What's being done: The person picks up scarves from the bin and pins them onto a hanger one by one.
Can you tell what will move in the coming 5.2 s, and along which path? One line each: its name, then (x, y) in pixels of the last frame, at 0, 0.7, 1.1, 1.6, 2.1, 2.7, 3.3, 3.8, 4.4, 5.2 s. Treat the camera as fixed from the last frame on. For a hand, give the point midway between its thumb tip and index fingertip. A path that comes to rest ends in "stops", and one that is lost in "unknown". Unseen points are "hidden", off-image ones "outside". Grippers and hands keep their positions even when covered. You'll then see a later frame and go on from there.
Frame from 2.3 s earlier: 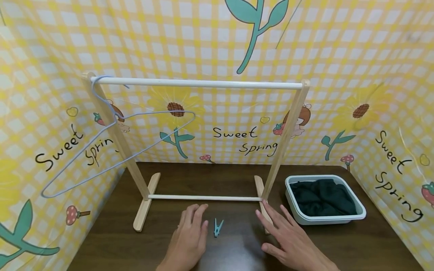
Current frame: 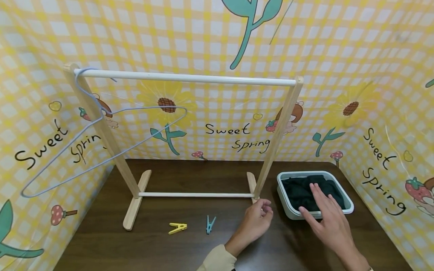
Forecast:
left hand: (264, 207) (270, 204) (271, 200) (272, 197) (275, 193) (277, 190) stops
right hand: (295, 196) (306, 191) (306, 190) (309, 190) (310, 189) (310, 189) (310, 188) (314, 183) (319, 180) (318, 188)

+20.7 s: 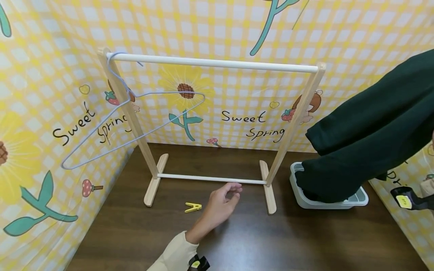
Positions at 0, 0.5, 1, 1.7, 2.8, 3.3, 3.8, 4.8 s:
dark green scarf: hidden hidden (363, 137) (357, 138) hidden hidden hidden (307, 126)
left hand: (233, 189) (229, 191) (225, 190) (219, 189) (214, 192) (214, 194) (203, 187) (189, 184)

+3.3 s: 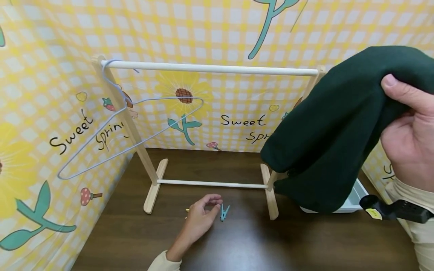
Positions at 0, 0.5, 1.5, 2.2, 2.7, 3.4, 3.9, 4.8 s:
dark green scarf: hidden hidden (308, 131) (296, 135) (289, 136) (287, 134) (282, 133) (272, 139)
left hand: (214, 200) (202, 193) (189, 190) (157, 166) (142, 161) (121, 141) (112, 134) (105, 124)

